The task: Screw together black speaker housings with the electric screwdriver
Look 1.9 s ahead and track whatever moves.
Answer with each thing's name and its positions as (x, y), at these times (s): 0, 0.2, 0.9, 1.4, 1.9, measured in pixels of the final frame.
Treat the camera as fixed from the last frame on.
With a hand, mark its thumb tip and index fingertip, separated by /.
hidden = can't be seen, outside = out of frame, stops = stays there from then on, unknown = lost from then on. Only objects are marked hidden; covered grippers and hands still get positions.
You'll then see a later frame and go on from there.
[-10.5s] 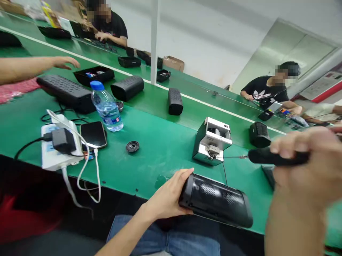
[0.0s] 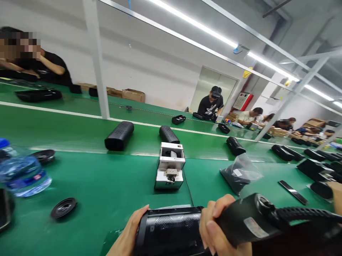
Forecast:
black electric screwdriver: (246, 222) (234, 212) (195, 138) (188, 135) (194, 141)
right hand: (211, 215)/(215, 219) (192, 208)/(202, 196) (180, 137)/(188, 137) (171, 139)/(178, 135) (179, 143)/(185, 139)

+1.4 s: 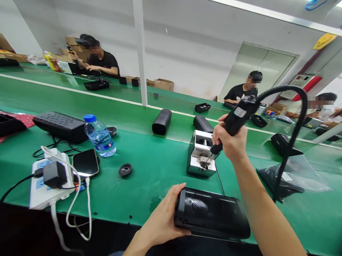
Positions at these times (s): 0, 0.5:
black electric screwdriver: (234, 123) (242, 131)
right hand: (214, 125)/(220, 122) (223, 131)/(228, 127)

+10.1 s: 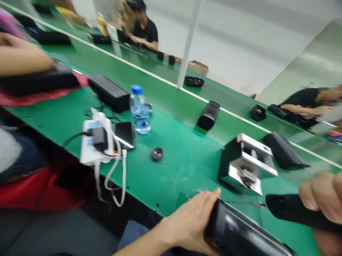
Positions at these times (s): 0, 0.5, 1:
black speaker housing: (246, 236) (241, 230) (236, 224)

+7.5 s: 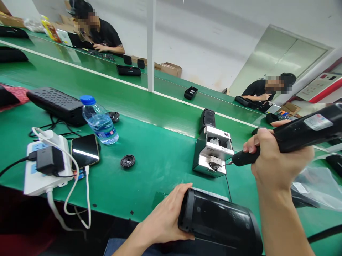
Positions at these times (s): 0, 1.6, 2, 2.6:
black electric screwdriver: (283, 141) hidden hidden (296, 153)

